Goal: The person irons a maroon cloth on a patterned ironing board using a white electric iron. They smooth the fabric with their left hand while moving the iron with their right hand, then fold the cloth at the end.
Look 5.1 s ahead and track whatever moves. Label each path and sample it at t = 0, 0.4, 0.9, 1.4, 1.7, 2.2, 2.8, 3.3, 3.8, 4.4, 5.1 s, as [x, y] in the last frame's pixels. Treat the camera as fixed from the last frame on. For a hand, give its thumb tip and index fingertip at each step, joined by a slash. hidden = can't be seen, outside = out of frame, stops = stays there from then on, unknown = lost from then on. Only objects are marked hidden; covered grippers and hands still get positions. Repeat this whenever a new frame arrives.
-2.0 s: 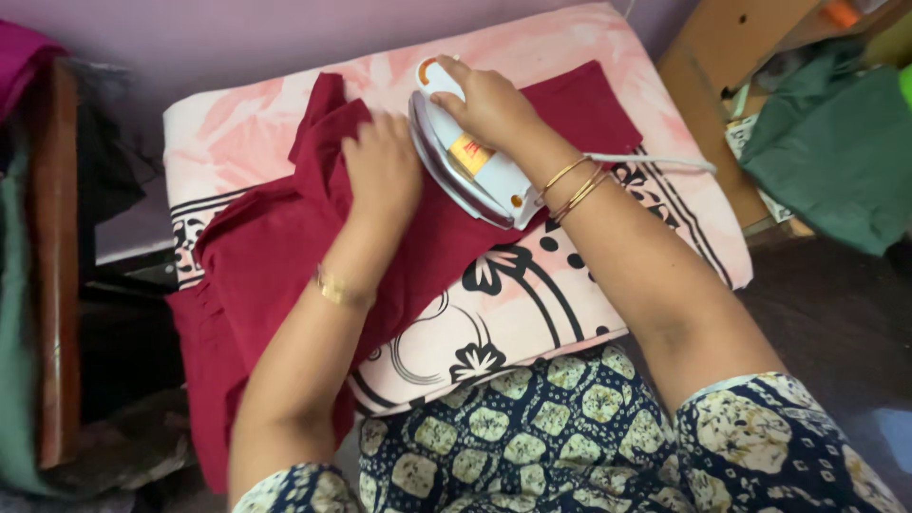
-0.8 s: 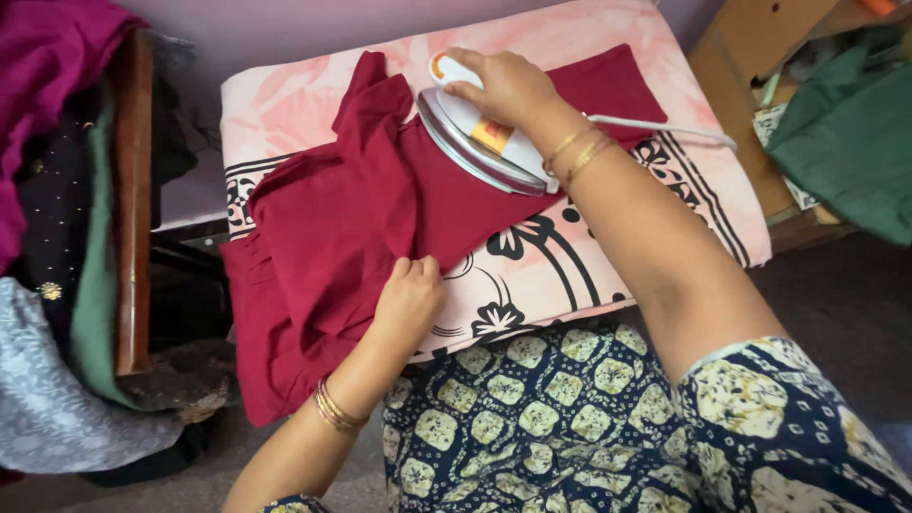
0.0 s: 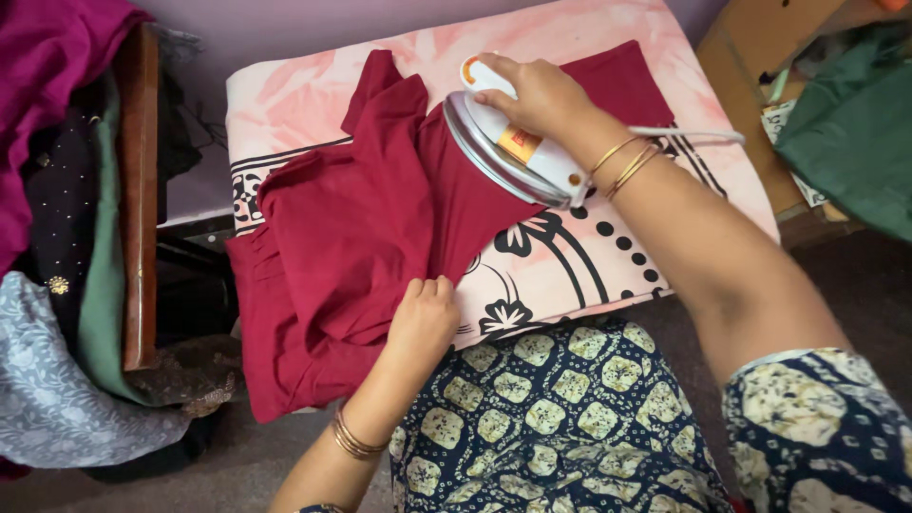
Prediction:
white electric iron: [516, 140] [506, 139] [485, 134] [568, 220] [585, 159] [583, 91] [635, 181] [554, 105] [616, 156] [661, 152] [657, 83]
left hand: [444, 311]/[440, 305] [445, 309]/[444, 279] [445, 303]/[446, 269] [436, 306]/[440, 273] [466, 289]/[465, 272] [524, 157]/[505, 126] [514, 157]/[496, 116] [504, 153]/[475, 110] [546, 164]/[523, 132] [550, 167]/[525, 132] [565, 183]/[555, 144]
right hand: [475, 100]/[480, 57] [470, 106]/[461, 66] [447, 84]/[456, 45] [528, 183]/[524, 134] [555, 106]/[572, 61] [566, 33]/outside [608, 143]/[615, 90] [530, 58]/[544, 13] [593, 113]/[605, 63] [659, 104]/[685, 56] [653, 27]/[682, 1]

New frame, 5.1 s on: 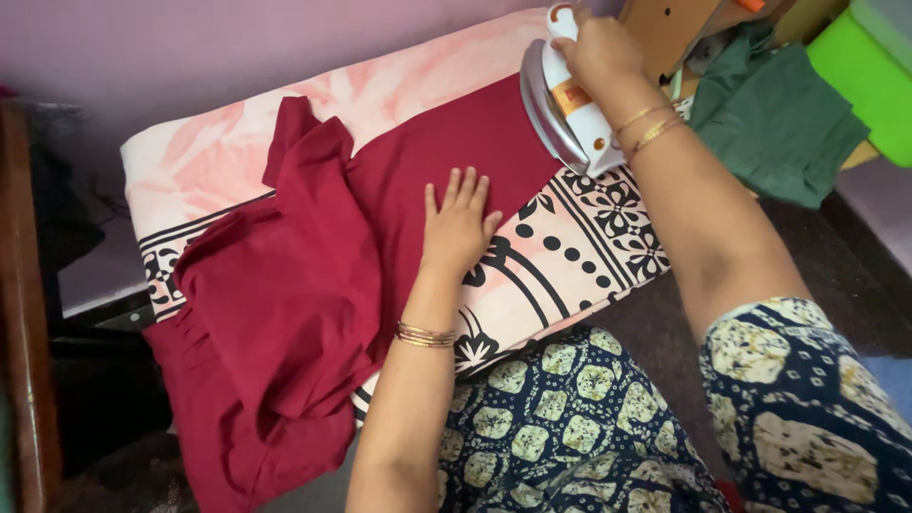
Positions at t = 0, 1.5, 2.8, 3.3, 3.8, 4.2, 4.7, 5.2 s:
white electric iron: [570, 97] [542, 89] [608, 234] [611, 228] [608, 227] [605, 220] stops
left hand: [497, 212]/[480, 174] [497, 212]/[469, 172] [261, 221]/[247, 245] [260, 195]/[280, 181] [458, 238]/[456, 221] [362, 168]/[363, 173] [406, 189]/[394, 187] [419, 203]/[423, 170]
right hand: [556, 44]/[579, 14] [543, 44]/[547, 35] [590, 188]/[611, 179] [590, 171]/[614, 173] [587, 174]/[608, 175] [595, 169]/[598, 174] [451, 174]/[461, 159] [568, 83]/[569, 82]

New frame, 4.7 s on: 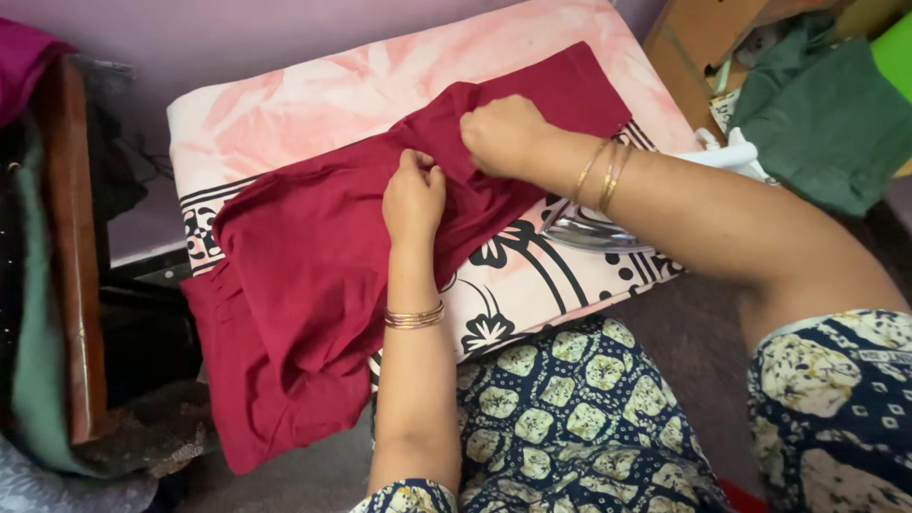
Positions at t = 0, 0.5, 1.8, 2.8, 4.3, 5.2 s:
maroon cloth trousers: [370, 228] [376, 224] [376, 225] [399, 217] [402, 203] [405, 213]
left hand: [438, 165]/[427, 162] [453, 177]/[460, 144] [452, 205]/[413, 162] [282, 199]/[259, 197] [268, 204]/[243, 203] [213, 305]/[196, 285]
right hand: [484, 153]/[495, 138] [606, 68]/[606, 67] [602, 105]/[630, 95] [583, 82]/[588, 79] [608, 57]/[618, 22] [628, 32]/[668, 18]

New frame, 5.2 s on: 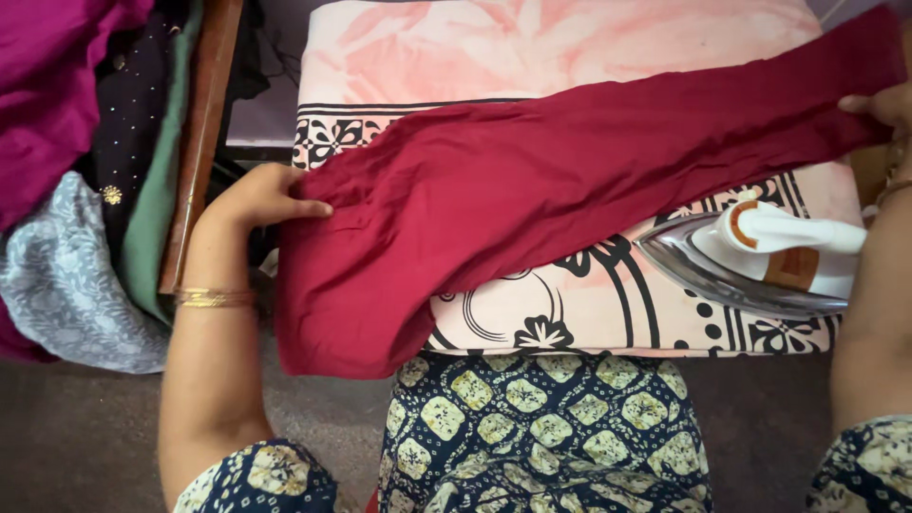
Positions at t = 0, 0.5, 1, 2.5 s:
maroon cloth trousers: [513, 185] [497, 167] [475, 179] [440, 193]
left hand: [321, 209]/[311, 185] [256, 120]/[253, 118] [381, 247]/[370, 203] [546, 341]/[566, 318]
right hand: [828, 73]/[883, 70] [824, 75]/[873, 67] [794, 125]/[841, 125] outside

